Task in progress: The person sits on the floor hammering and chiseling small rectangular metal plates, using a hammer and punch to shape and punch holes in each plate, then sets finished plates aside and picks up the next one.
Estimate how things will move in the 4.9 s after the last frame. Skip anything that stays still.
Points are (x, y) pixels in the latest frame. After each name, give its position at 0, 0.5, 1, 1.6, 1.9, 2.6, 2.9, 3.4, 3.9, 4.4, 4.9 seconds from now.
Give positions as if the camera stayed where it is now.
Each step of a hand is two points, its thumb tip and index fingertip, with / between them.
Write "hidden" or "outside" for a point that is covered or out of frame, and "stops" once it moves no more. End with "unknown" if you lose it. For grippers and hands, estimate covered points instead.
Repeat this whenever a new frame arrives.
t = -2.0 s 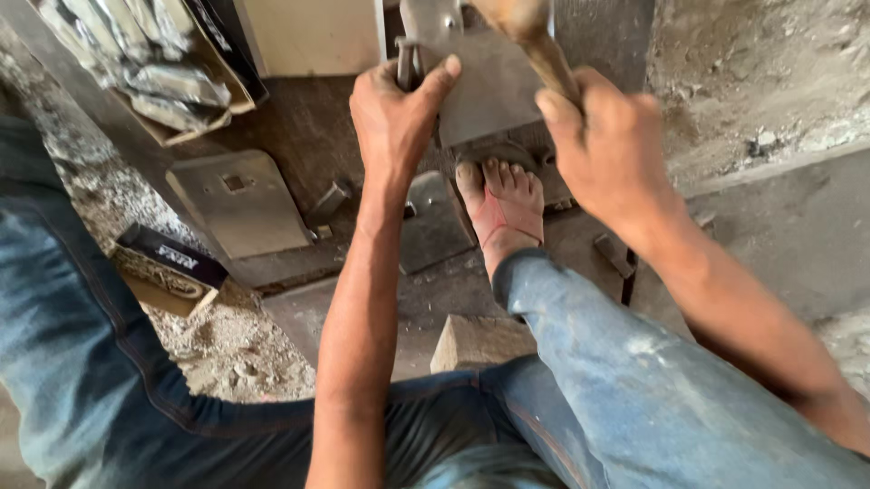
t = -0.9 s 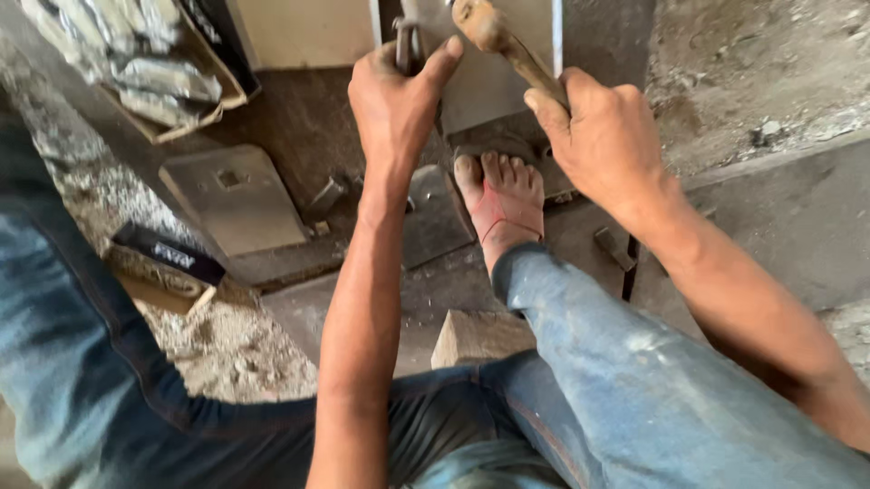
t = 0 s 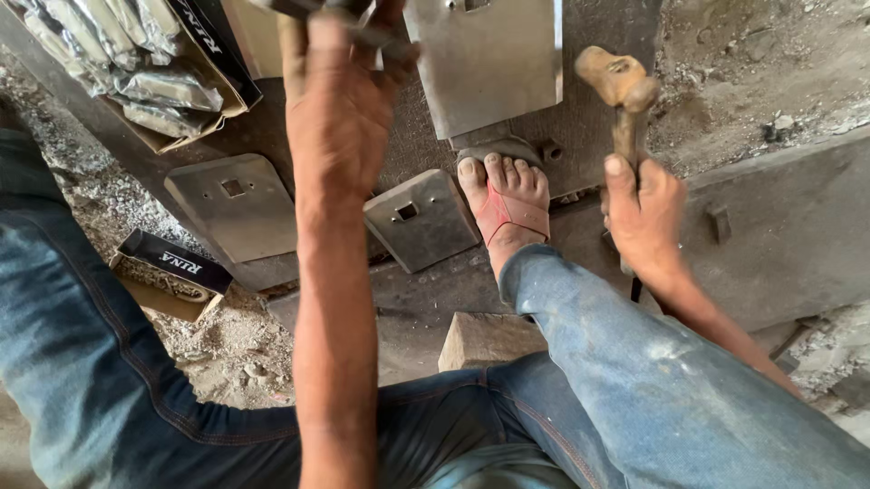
wooden-handled hammer: (627, 133) (617, 133) (775, 100) (601, 69) (584, 88) (641, 116) (593, 83) (536, 51) (532, 44) (586, 103) (586, 103)
steel plate with square hole: (489, 52) (489, 52) (489, 52) (489, 52) (489, 52) (487, 39) (481, 35) (491, 40) (492, 41) (568, 63) (648, 98)
thick steel chisel punch: (356, 30) (413, 18) (468, 6) outside outside (388, 50) (389, 37) (400, 39) (400, 45) (524, 170) (526, 165)
left hand: (391, 14)/(398, 9) outside (471, 23)/outside (485, 14)/outside (470, 39)/(461, 1) (425, 43)/(420, 75) (434, 30)/(418, 67) (442, 34)/(426, 72) (444, 38)/(427, 72) (553, 148)/(524, 144) (551, 167)/(535, 135)
right hand: (612, 157)/(609, 190) (603, 151)/(610, 177) (719, 156)/(683, 172) (605, 99)/(640, 116) (599, 126)/(623, 129) (629, 150)/(623, 172) (566, 103)/(575, 112) (544, 84)/(571, 94) (554, 91)/(592, 111) (631, 156)/(624, 110) (682, 118)/(680, 137)

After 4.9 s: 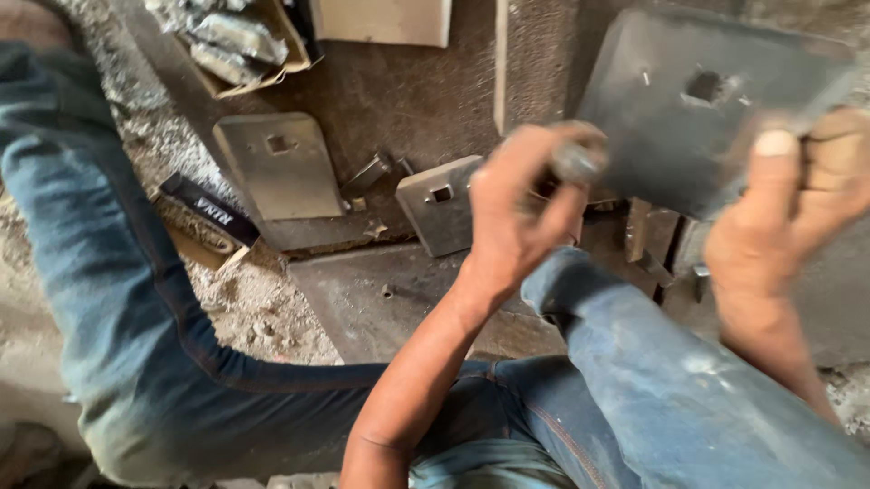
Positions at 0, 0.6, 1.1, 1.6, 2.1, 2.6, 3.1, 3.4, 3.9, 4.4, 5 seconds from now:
wooden-handled hammer: (638, 224) (638, 224) (638, 224) (588, 122) (608, 118) (615, 104) (659, 133) (686, 119) (682, 143) stops
steel plate with square hole: (707, 115) (548, 118) (516, 109) (502, 90) (523, 89) (542, 84) (524, 92) (345, 192) (334, 188) stops
steel plate with square hole: (443, 206) (443, 206) (443, 206) (443, 206) (443, 206) (443, 206) (443, 206) (443, 206) (443, 206) (482, 203) (603, 108)
thick steel chisel punch: (574, 163) (471, 133) (444, 129) (426, 112) (448, 98) (467, 86) (442, 104) (270, 197) (445, 196) (454, 189) (488, 149)
left hand: (599, 169)/(589, 134) (514, 125)/(492, 131) (489, 112)/(476, 111) (473, 99)/(456, 109) (501, 87)/(478, 88) (524, 80)/(494, 90) (485, 97)/(467, 99) (332, 171)/(311, 183) (449, 206)/(423, 156) (471, 195)/(449, 193) (478, 174)/(465, 148)
right hand: (740, 139)/(734, 159) (583, 99)/(610, 81) (632, 181)/(673, 165) (603, 172)/(612, 176) (612, 158)/(617, 175) (609, 146)/(619, 161) (648, 174)/(651, 194) (675, 168)/(695, 167) (531, 182)/(532, 170) (503, 206)/(491, 187) (661, 108)/(668, 134)

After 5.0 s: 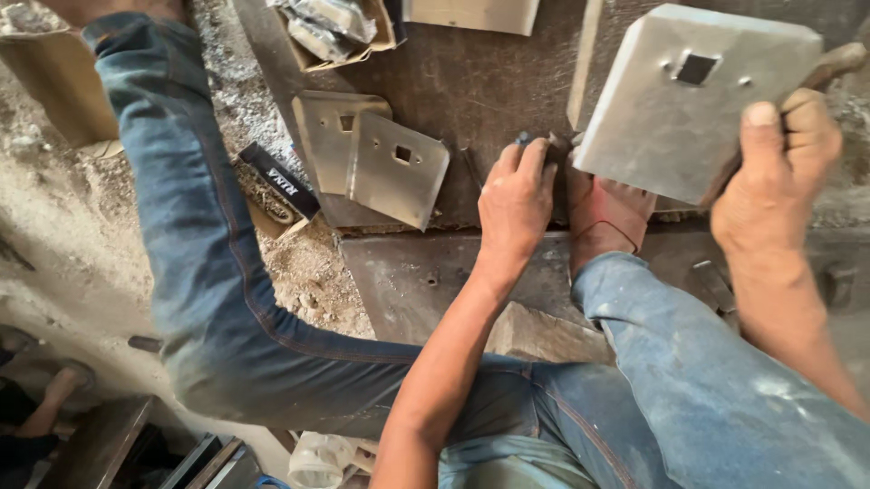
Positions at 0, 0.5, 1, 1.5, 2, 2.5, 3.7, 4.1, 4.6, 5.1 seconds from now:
steel plate with square hole: (693, 106) (715, 129) (717, 132) (706, 159) (693, 139) (679, 139) (675, 137) (708, 138) (697, 92) (706, 85)
thin pointed steel punch: (472, 168) (456, 188) (537, 127) (544, 114) (551, 99) (560, 82) (566, 77) (482, 104) (590, 68) (573, 63)
left hand: (538, 171)/(527, 144) (481, 181)/(469, 177) (522, 130)/(518, 117) (628, 128)/(639, 88) (559, 117)/(556, 115) (585, 88)/(571, 94) (584, 103)/(575, 102) (505, 84)/(512, 66) (555, 77)/(557, 68) (536, 58)/(547, 44)
right hand: (752, 117)/(755, 146) (662, 141)/(658, 117) (641, 152)/(645, 129) (640, 152)/(643, 126) (648, 144)/(651, 125) (631, 145)/(645, 129) (640, 133)/(654, 123) (640, 134)/(653, 112) (630, 109)/(639, 106) (629, 105)/(635, 102)

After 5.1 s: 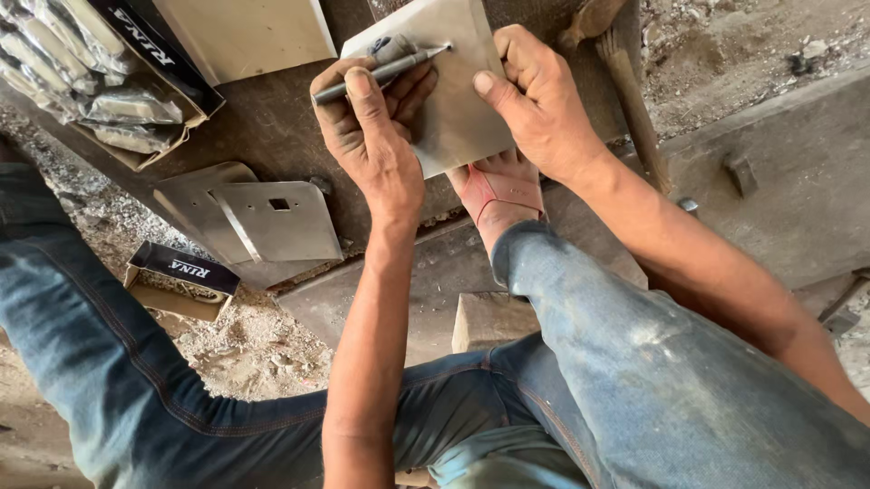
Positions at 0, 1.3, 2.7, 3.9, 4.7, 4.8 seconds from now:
steel plate with square hole: (442, 88) (406, 73) (434, 90) (426, 89) (439, 93) (436, 91)
thin pointed steel punch: (382, 72) (507, 79) (380, 48) (402, 92) (387, 58) (383, 71)
left hand: (356, 73)/(365, 54) (456, 110)/(464, 80) (402, 55)/(405, 49) (437, 85)/(441, 59) (427, 51)/(421, 39) (415, 37)/(410, 22)
right hand: (476, 78)/(483, 72) (469, 75)/(505, 71) (466, 80)/(485, 80) (457, 81)/(493, 77) (455, 82)/(480, 76) (456, 81)/(482, 77)

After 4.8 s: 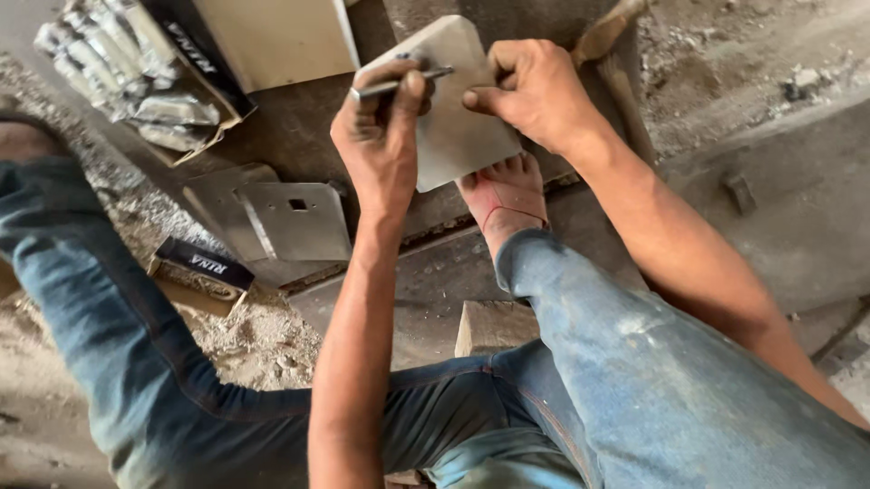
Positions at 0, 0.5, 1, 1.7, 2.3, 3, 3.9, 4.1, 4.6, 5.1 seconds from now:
wooden-handled hammer: (617, 84) (617, 84) (617, 84) (636, 85) (507, 37) (500, 36) (512, 45) (501, 34) (482, 45) (493, 44)
steel plate with square hole: (449, 106) (447, 107) (439, 106) (424, 45) (428, 39) (428, 42) (458, 45) (457, 42) (465, 47) (466, 47)
thin pointed steel punch: (401, 83) hidden hidden (402, 224) hidden hidden hidden hidden hidden hidden
left hand: (431, 55)/(427, 42) (477, 37)/(464, 23) (382, 142)/(374, 135) (397, 46)/(389, 55) (400, 39)/(389, 56) (408, 36)/(393, 56) (431, 33)/(407, 58) (432, 29)/(406, 57) (439, 35)/(405, 62) (436, 35)/(408, 55)
right hand: (468, 98)/(492, 94) (477, 94)/(511, 91) (473, 98)/(500, 98) (638, 116)/(667, 96) (539, 66)/(540, 27) (531, 70)/(539, 18) (533, 78)/(538, 23) (537, 80)/(542, 30) (522, 76)/(528, 20) (526, 76)/(528, 21)

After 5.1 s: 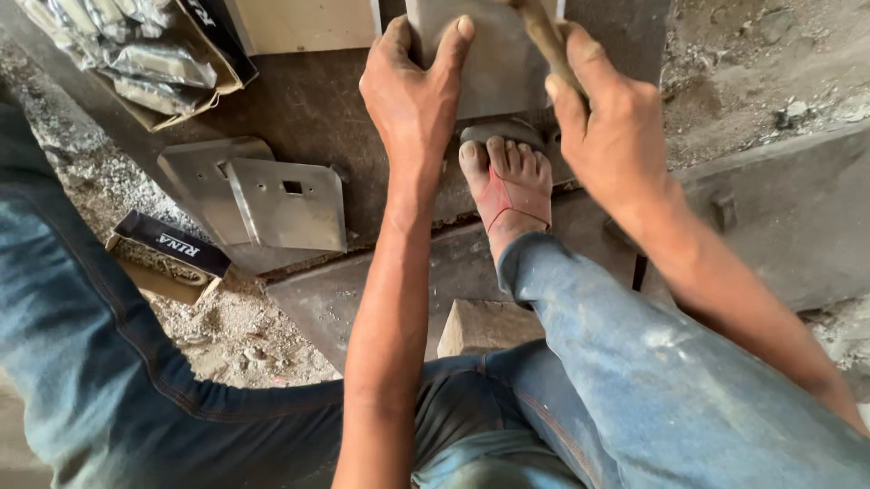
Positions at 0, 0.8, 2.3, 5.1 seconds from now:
wooden-handled hammer: (544, 38) (542, 59) (539, 32) (551, 87)
steel plate with square hole: (489, 38) (490, 32) (488, 27) (446, 82)
left hand: (462, 20)/(426, 38) (458, 19)/(423, 37) (458, 16)/(423, 46) (429, 48)/(391, 11)
right hand: (555, 76)/(568, 18) (555, 99)/(565, 45) (554, 78)/(567, 33) (551, 118)/(563, 74)

